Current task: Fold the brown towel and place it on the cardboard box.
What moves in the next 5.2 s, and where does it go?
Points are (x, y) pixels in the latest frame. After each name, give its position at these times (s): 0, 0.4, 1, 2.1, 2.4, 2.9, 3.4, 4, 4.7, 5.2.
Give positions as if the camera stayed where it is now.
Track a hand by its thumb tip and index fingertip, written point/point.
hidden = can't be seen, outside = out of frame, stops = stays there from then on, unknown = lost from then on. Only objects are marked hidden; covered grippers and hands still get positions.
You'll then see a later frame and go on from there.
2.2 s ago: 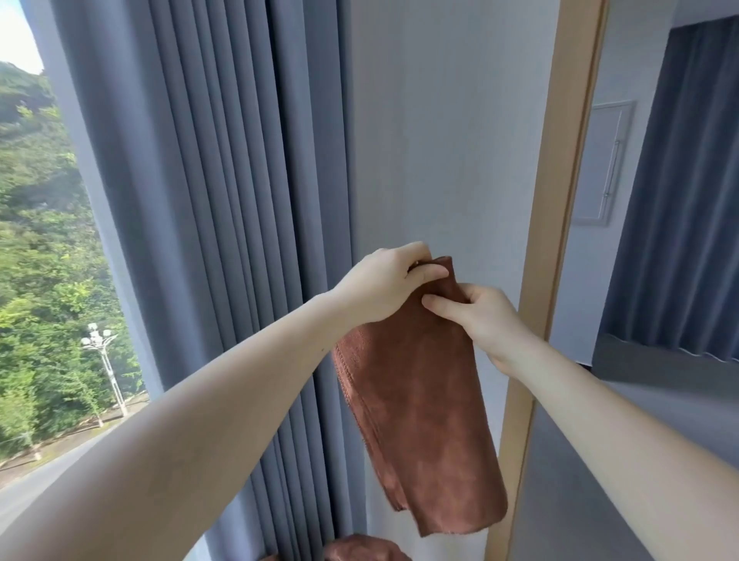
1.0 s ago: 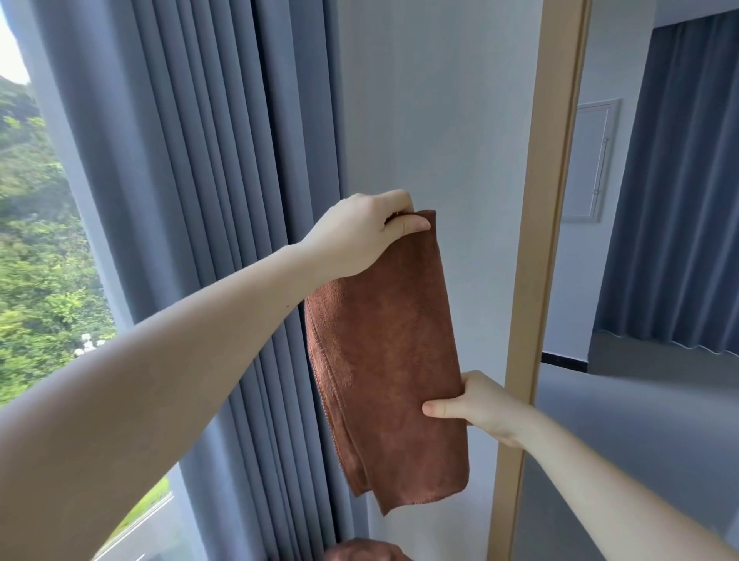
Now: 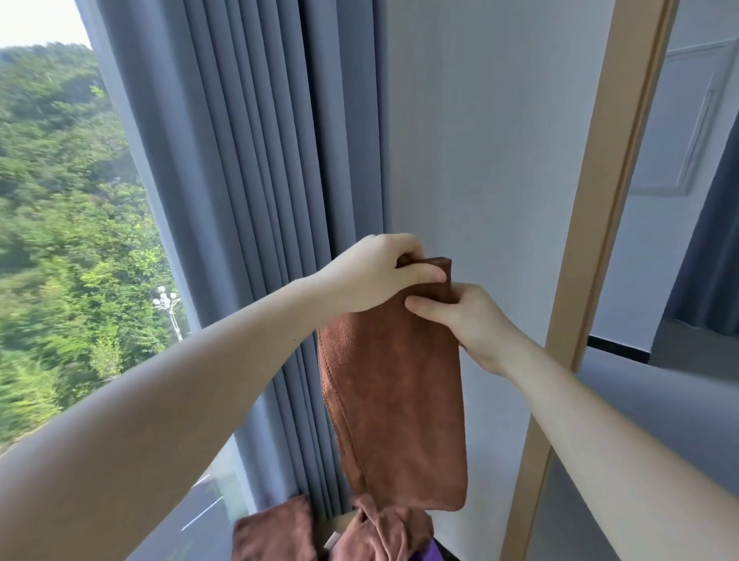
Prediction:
brown towel: (395, 387) (388, 417) outside outside outside (252, 551) (259, 536) (257, 547) (272, 560) (272, 560)
left hand: (443, 270)/(417, 273) (322, 377)/(310, 367) (202, 469)/(214, 452) outside/(198, 546) (216, 541)/(220, 539) (240, 524)/(243, 529) (242, 521)/(244, 536) (268, 537)/(253, 507) outside/(272, 529) outside/(276, 534)
right hand: (407, 301)/(402, 295) (386, 328)/(382, 326) (300, 443)/(298, 435) (261, 537)/(263, 534) (274, 508)/(276, 514) (294, 510)/(295, 522) (300, 503)/(310, 521) (287, 515)/(303, 477) outside/(288, 519) outside/(291, 527)

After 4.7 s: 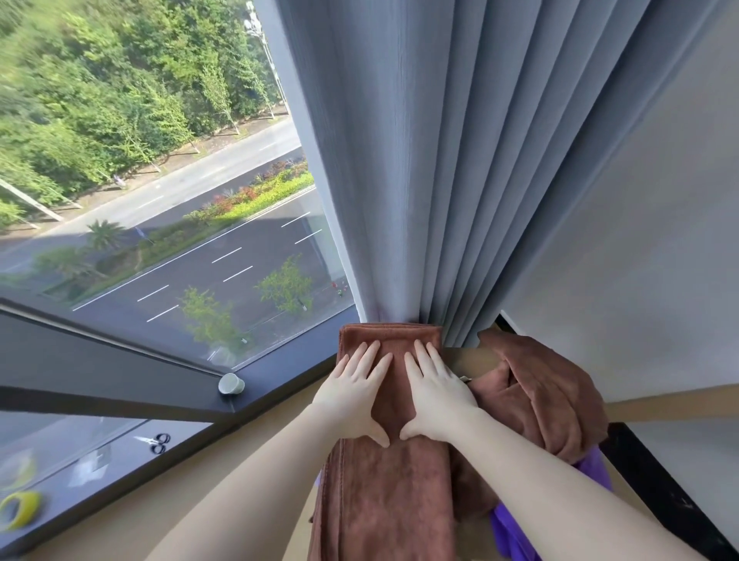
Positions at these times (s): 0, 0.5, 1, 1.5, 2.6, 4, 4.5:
brown towel: (525, 405) (525, 405) (507, 417) (514, 424) (527, 386) outside outside
left hand: (390, 441)/(387, 347) (385, 427)/(391, 352) (486, 403)/(484, 386) (504, 419)/(506, 383) (623, 339)/(594, 374) unknown
right hand: (396, 431)/(407, 343) (402, 414)/(411, 354) (557, 376)/(570, 365) (570, 414)/(574, 418) (580, 402)/(593, 399) outside unknown

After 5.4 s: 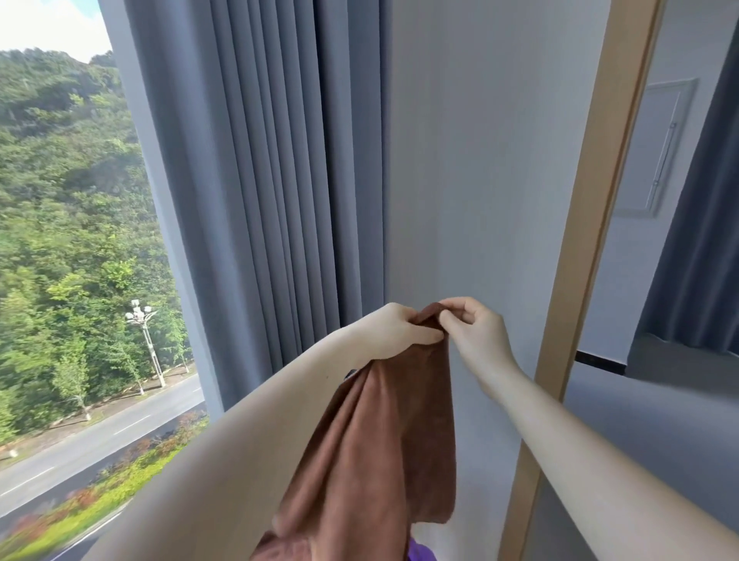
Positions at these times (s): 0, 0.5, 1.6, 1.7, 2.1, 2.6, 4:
brown towel: (381, 445) (414, 407) (380, 411) (378, 408) (372, 383) (390, 377) (414, 361)
left hand: (443, 330)/(436, 337) (399, 266)/(409, 289) (359, 247)/(386, 275) (348, 246)/(375, 274) (301, 256)/(309, 291) (257, 285)/(255, 291) (295, 266)/(296, 260)
right hand: (442, 314)/(436, 306) (456, 432)/(457, 447) (412, 387)/(376, 415) (408, 383)/(385, 397) (447, 343)/(435, 347) (479, 278)/(481, 280) (514, 258)/(509, 252)

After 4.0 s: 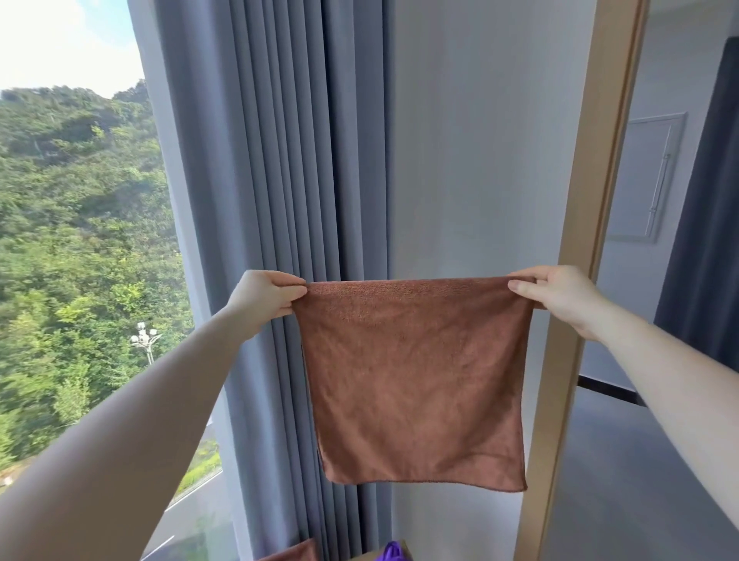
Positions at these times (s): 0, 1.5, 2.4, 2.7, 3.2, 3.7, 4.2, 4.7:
brown towel: (416, 382) (436, 377) (453, 381) (430, 371) (404, 372) (417, 365) (422, 351) (455, 346)
left hand: (304, 291)/(305, 286) (357, 278)/(367, 264) (442, 272)/(445, 275) (431, 256)/(434, 260) (369, 271)/(376, 275) (369, 264)/(375, 263) (370, 240)/(376, 233) (395, 227)/(401, 235)
right hand: (508, 284)/(504, 279) (490, 267)/(477, 268) (439, 256)/(448, 260) (453, 297)/(455, 301) (456, 305)/(485, 316) (459, 272)/(473, 280) (467, 249)/(462, 254) (468, 220)/(463, 228)

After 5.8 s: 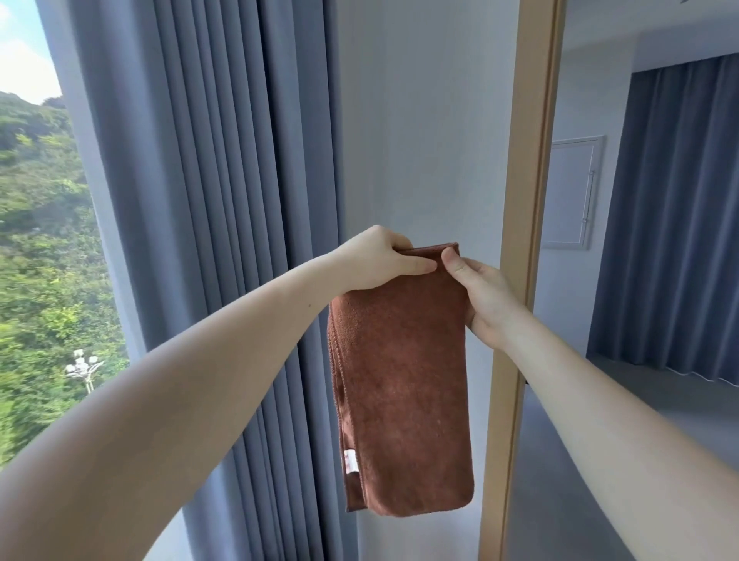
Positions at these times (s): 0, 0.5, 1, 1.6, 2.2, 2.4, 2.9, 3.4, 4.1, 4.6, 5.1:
brown towel: (404, 382) (384, 359) (351, 366) (303, 439) outside outside outside outside outside outside outside
left hand: (436, 259)/(411, 273) (424, 249)/(403, 261) (394, 241)/(375, 251) (338, 328)/(320, 327) (195, 485)/(190, 487) (157, 539)/(155, 544) outside outside outside outside outside
right hand: (440, 254)/(424, 263) (408, 354)/(400, 338) (388, 465)/(377, 440) (332, 340)/(324, 339) (284, 459)/(280, 453) (270, 514)/(265, 507) outside outside outside outside outside

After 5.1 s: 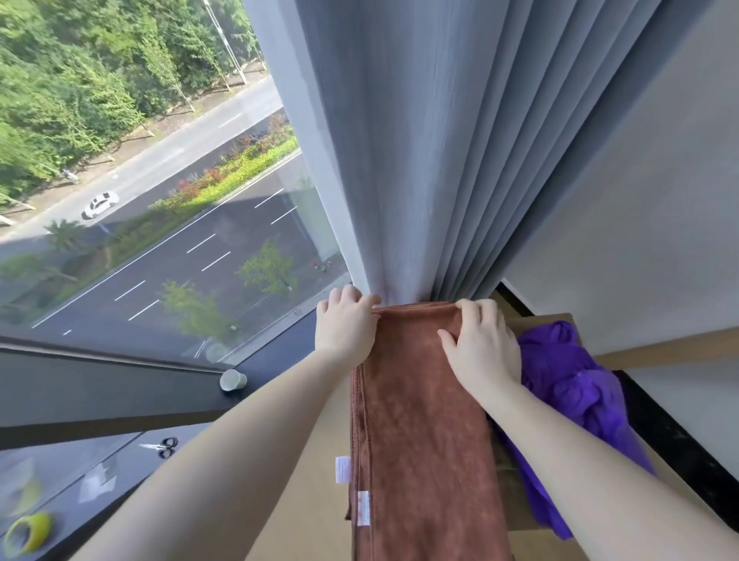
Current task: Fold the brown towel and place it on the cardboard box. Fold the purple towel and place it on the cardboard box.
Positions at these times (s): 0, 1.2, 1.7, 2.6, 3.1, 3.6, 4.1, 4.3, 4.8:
brown towel: (425, 437) (428, 453) stops
purple towel: (572, 405) (572, 405) (552, 435) (551, 438) (561, 445) (556, 413) (600, 401) (619, 389) (733, 405)
left hand: (371, 313)/(376, 302) (389, 416)/(393, 321) (509, 359)/(502, 342) (507, 379)/(515, 354) (666, 441)/(624, 425) (721, 350)/(663, 333) outside outside unknown
right hand: (439, 334)/(460, 309) (419, 414)/(423, 318) (567, 352)/(568, 325) (603, 405)/(599, 415) (654, 411)/(626, 405) (733, 406)/(710, 398) outside outside unknown

